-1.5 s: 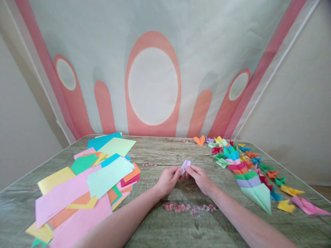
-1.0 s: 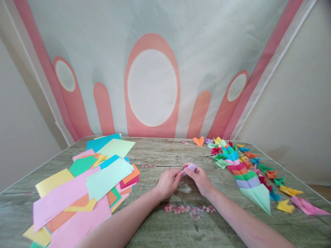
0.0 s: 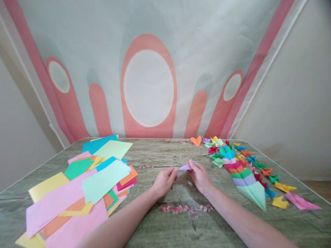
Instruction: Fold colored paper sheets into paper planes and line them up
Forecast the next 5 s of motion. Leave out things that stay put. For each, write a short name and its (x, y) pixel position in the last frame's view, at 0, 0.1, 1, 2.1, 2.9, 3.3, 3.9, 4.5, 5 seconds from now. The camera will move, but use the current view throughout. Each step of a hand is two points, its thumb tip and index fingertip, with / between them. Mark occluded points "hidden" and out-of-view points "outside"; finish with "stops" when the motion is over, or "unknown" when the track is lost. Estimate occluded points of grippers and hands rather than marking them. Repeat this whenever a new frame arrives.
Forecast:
left hand: (178, 171)/(178, 180) (176, 169)/(177, 180) (180, 173)/(180, 178) (178, 170)/(178, 178) (177, 169)/(175, 176) (177, 170)/(176, 176) (177, 168)/(177, 175) (180, 175)/(178, 178) (181, 178)/(179, 180)
right hand: (191, 161)/(187, 165) (191, 161)/(187, 165) (182, 172)/(183, 175) (184, 169)/(182, 171) (185, 166)/(181, 169) (189, 163)/(183, 167) (183, 168)/(181, 171) (182, 170)/(181, 172) (183, 173)/(183, 176)

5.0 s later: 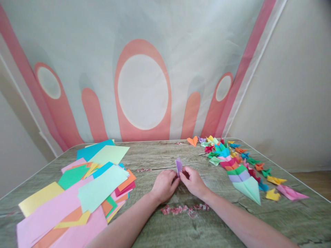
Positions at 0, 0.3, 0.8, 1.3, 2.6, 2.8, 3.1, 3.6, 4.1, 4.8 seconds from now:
lavender paper plane: (179, 167) (179, 172) (173, 176) (176, 178) (171, 178) (172, 178) (172, 179) (175, 180) (177, 168) (175, 167)
left hand: (179, 179)/(178, 181) (174, 174)/(175, 167) (175, 179)/(178, 173) (177, 179)/(176, 172) (171, 186)/(165, 163) (170, 190)/(166, 163) (178, 191)/(179, 163) (170, 179)/(169, 161) (162, 167)/(165, 161) (178, 176)/(177, 176)

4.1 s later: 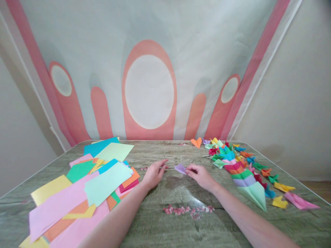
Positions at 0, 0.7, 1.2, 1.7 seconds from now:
lavender paper plane: (180, 169) (179, 167) (175, 166) (173, 163)
left hand: (166, 167)/(168, 160) (181, 176)/(180, 176) (179, 172)/(179, 171) (178, 170)/(177, 167)

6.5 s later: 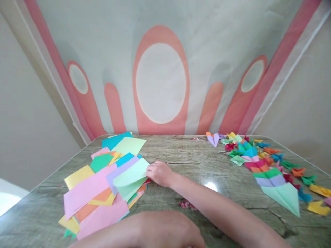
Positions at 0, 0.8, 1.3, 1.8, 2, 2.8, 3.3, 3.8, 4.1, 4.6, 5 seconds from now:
light green paper sheet: (132, 178) (200, 171) (201, 174) (200, 174) (202, 174) (201, 175) (201, 175) (201, 175) (201, 175) (201, 176) (199, 172)
left hand: outside (194, 181)/(200, 180) (192, 173)/(192, 181) (190, 171)/(192, 166) (203, 188)/(206, 178) (211, 205)/(210, 183) stops
right hand: (147, 176)/(150, 176) (212, 180)/(211, 183) (215, 174)/(219, 180) (215, 172)/(217, 177) (215, 172)/(216, 176) (216, 174)/(215, 172) (215, 175)/(213, 173) (215, 173)/(214, 172) (216, 173)/(215, 173) (216, 173)/(215, 173) (213, 169)/(212, 170)

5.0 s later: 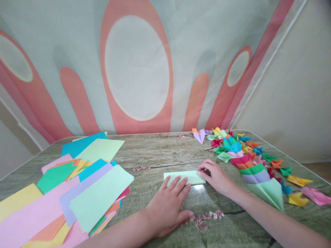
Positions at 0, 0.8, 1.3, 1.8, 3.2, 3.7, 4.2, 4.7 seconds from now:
light green paper sheet: (185, 178) (179, 170) (179, 170) (179, 170) (174, 170) (176, 171) (179, 170) (179, 171)
left hand: (195, 215)/(193, 187) (186, 199)/(185, 176) unknown
right hand: (200, 172)/(199, 172) (193, 165)/(192, 165) (193, 165)/(192, 165) (193, 165)/(192, 165) (178, 166)/(176, 167) (181, 168)/(178, 169) (193, 177)/(185, 172) (192, 175)/(187, 173)

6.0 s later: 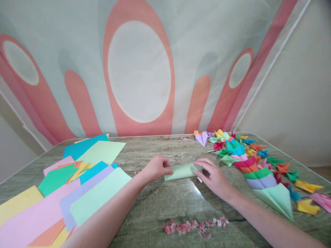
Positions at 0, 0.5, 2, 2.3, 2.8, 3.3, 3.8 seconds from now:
left hand: (173, 173)/(169, 172) (179, 171)/(174, 169) (182, 171)/(182, 171) (182, 172)/(182, 171) (182, 172)/(181, 169) (181, 171)/(181, 170) (178, 169)/(178, 168)
right hand: (197, 171)/(194, 165) (201, 165)/(199, 166) (201, 169)/(197, 168) (201, 169)/(197, 169) (201, 169)/(196, 168) (201, 169)/(196, 168) (190, 165)/(188, 167)

